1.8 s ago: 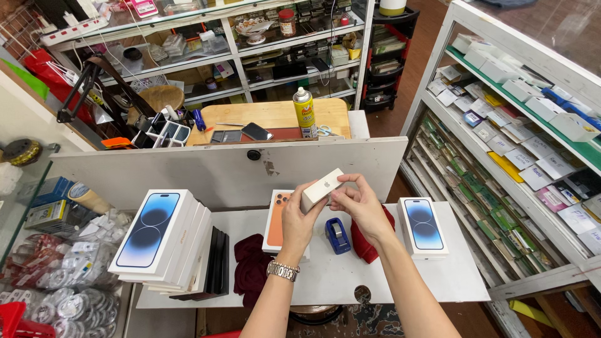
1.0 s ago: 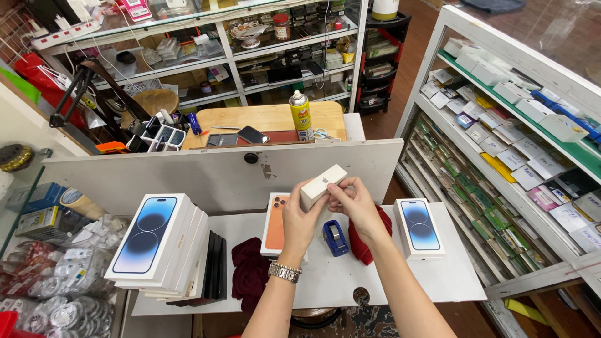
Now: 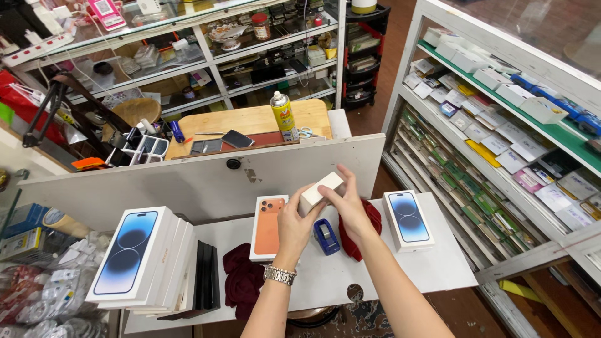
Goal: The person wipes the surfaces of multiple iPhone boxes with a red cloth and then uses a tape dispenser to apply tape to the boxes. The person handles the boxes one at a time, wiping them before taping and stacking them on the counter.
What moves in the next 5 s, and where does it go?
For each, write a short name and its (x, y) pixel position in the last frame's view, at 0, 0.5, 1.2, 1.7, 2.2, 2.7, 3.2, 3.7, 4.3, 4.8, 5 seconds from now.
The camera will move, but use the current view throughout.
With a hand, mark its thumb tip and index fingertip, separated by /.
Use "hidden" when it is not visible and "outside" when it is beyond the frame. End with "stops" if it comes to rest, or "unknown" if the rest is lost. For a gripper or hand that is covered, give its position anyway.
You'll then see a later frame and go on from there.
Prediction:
cream iPhone box with grey phone picture: (321, 193) (358, 205) (413, 215) stops
white iPhone box with orange phone picture: (268, 227) (268, 227) (268, 227) (268, 227) (268, 227) (268, 227) (268, 227) (268, 227) (269, 228) (279, 204) (292, 213)
left hand: (325, 203)/(314, 188) (346, 187)/(318, 188) (409, 227)/(393, 214) (321, 220)/(320, 215) (330, 260)/(312, 220) (330, 258)/(316, 221) (330, 259)/(316, 221) (331, 258)/(316, 221) (316, 215)/(312, 207) (271, 189)/(276, 181) (283, 192)/(293, 187)
right hand: (322, 187)/(339, 167) (368, 222)/(367, 211) (419, 230)/(430, 220) (355, 223)/(350, 224) (333, 246)/(340, 246) (333, 243)/(336, 252) (336, 252)/(337, 257) (337, 256)/(336, 259) (332, 258)/(331, 263) (327, 192)/(322, 195) (319, 189)/(314, 193)

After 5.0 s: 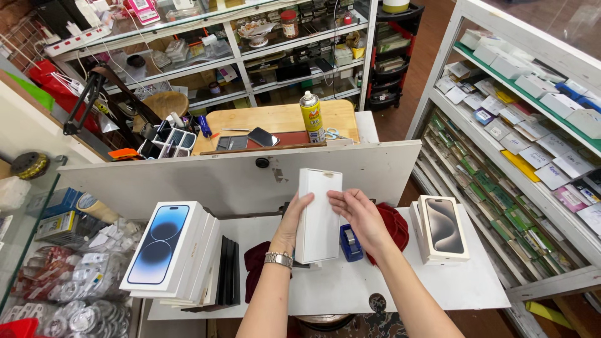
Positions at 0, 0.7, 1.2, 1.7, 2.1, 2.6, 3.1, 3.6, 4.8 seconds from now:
white iPhone box with orange phone picture: (319, 215) (345, 229) (345, 211) (343, 212) (338, 190) (349, 204) (345, 204) (343, 190) (339, 194)
small scrap of whitish tape: (329, 175) (353, 185) (381, 164) (392, 143) (374, 146) stops
left hand: (310, 193)/(320, 188) (346, 201)/(340, 181) (349, 206)/(343, 184) (345, 200)/(337, 180) (340, 191)/(335, 173) (343, 187)/(332, 171) (343, 196)/(333, 185) (342, 203)/(337, 191) (338, 203)/(338, 184)
right hand: (349, 192)/(343, 196) (351, 189)/(361, 179) (392, 164)/(404, 158) (390, 141)/(396, 138) (369, 156)/(370, 151) (353, 175)/(350, 176) (352, 182)/(355, 165) (351, 190)/(356, 171) (352, 178)/(352, 175)

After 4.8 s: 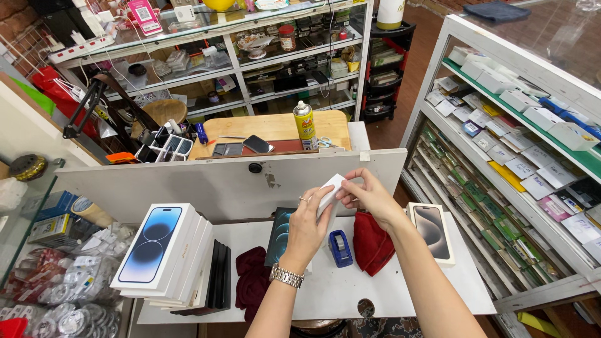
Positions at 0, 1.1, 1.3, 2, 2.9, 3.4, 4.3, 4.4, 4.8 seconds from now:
white iPhone box with orange phone picture: (331, 196) (338, 228) (340, 229) (379, 225) (434, 220) (438, 231) stops
left hand: (330, 205)/(329, 187) (334, 204)/(326, 189) (334, 202)/(325, 188) (369, 198)/(364, 184) (408, 214)/(403, 210) (339, 213)/(338, 210) (340, 269)/(328, 232) stops
right hand: (344, 183)/(345, 180) (333, 184)/(337, 173) (334, 190)/(342, 166) (407, 183)/(384, 181) (414, 229)/(441, 208) (360, 229)/(361, 229) (344, 259)/(349, 267) (347, 260)/(351, 267) (348, 265)/(348, 271)

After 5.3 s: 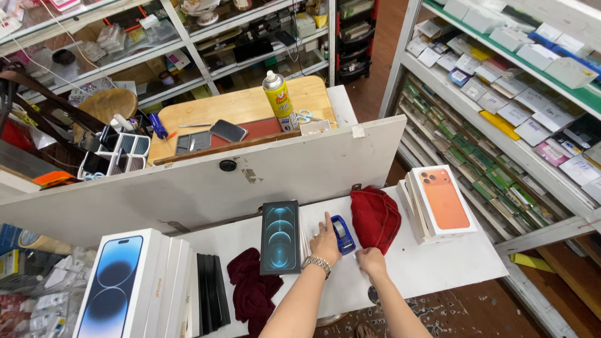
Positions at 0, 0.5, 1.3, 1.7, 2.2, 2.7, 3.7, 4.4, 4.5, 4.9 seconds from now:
black iPhone box with teal phone picture: (280, 237) (288, 232) (322, 204) (323, 196) (322, 193) (320, 195) (333, 231) (341, 208) (349, 201) (415, 198)
left hand: (342, 253)/(326, 213) (302, 219)/(263, 197) (322, 201)/(308, 193) (325, 202)/(310, 190) (324, 200)/(310, 190) (322, 205)/(310, 189) (329, 206)/(316, 188) (316, 185)/(302, 170) (331, 179)/(306, 170) (394, 182)/(393, 182)
right hand: (358, 253)/(358, 261) (340, 210)/(342, 194) (349, 182)/(343, 179) (337, 185)/(341, 160) (335, 186)/(342, 160) (328, 187)/(339, 161) (328, 178)/(336, 163) (347, 203)/(340, 186) (356, 201)/(348, 183) (424, 195)/(422, 187)

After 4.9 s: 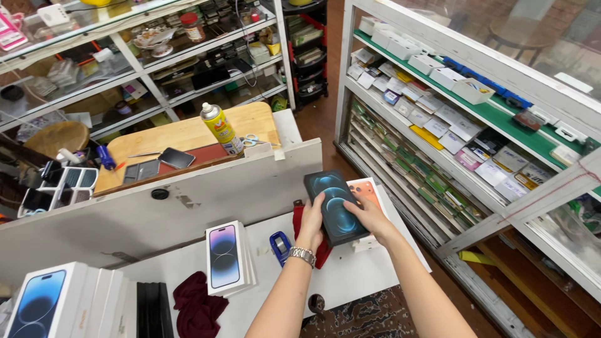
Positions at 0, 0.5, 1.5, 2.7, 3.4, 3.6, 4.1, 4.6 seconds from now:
black iPhone box with teal phone picture: (336, 207) (364, 203) (370, 206) stops
white iPhone box with purple phone picture: (224, 256) (224, 256) (224, 256) (224, 256) (235, 246) (231, 248) (217, 222) (220, 222)
left hand: (321, 194)/(324, 193) (355, 212)/(342, 200) (289, 272)/(267, 232) (283, 269)/(274, 227) (217, 226)/(232, 219) (225, 224)/(230, 215) (224, 232)/(214, 212) (224, 233)/(216, 215)
right hand: (346, 204)/(349, 196) (368, 215)/(382, 190) (293, 257)/(296, 255) (301, 269)/(301, 273) (257, 218)/(252, 218) (252, 216)/(250, 214) (240, 210)/(247, 193) (237, 215)/(250, 197)

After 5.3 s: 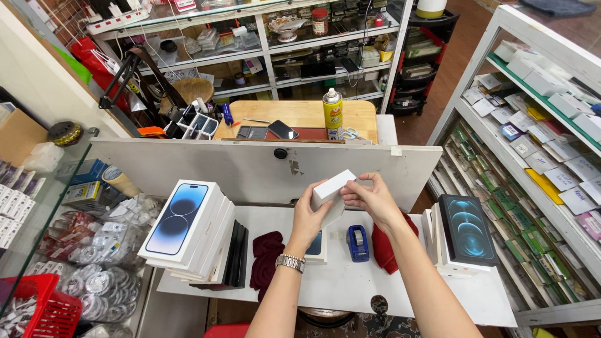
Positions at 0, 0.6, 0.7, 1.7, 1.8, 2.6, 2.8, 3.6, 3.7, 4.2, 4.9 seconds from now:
white iPhone box with purple phone picture: (333, 192) (343, 227) (344, 230) (415, 216) (421, 224) (394, 238) (392, 238) (396, 242) stops
bright red cloth: (387, 248) (387, 248) (387, 248) (392, 238) (393, 231) (354, 284) (336, 287) (344, 292) stops
blue tape dispenser: (357, 243) (357, 243) (357, 243) (357, 243) (357, 243) (357, 243) (357, 243) (358, 222) stops
left hand: (332, 202)/(327, 183) (338, 205)/(334, 186) (338, 203)/(334, 186) (400, 218)/(394, 215) (399, 242)/(397, 226) (347, 265)/(356, 267) (343, 272)/(347, 268) (355, 244)/(348, 218) stops
right hand: (351, 180)/(358, 176) (345, 184)/(340, 185) (345, 184)/(342, 186) (412, 228)/(430, 205) (421, 236)/(437, 214) (401, 244)/(416, 230) (396, 245)/(407, 223) (360, 239)/(359, 241) (359, 238)/(359, 240) (363, 240)/(364, 246) (363, 249)/(360, 254)

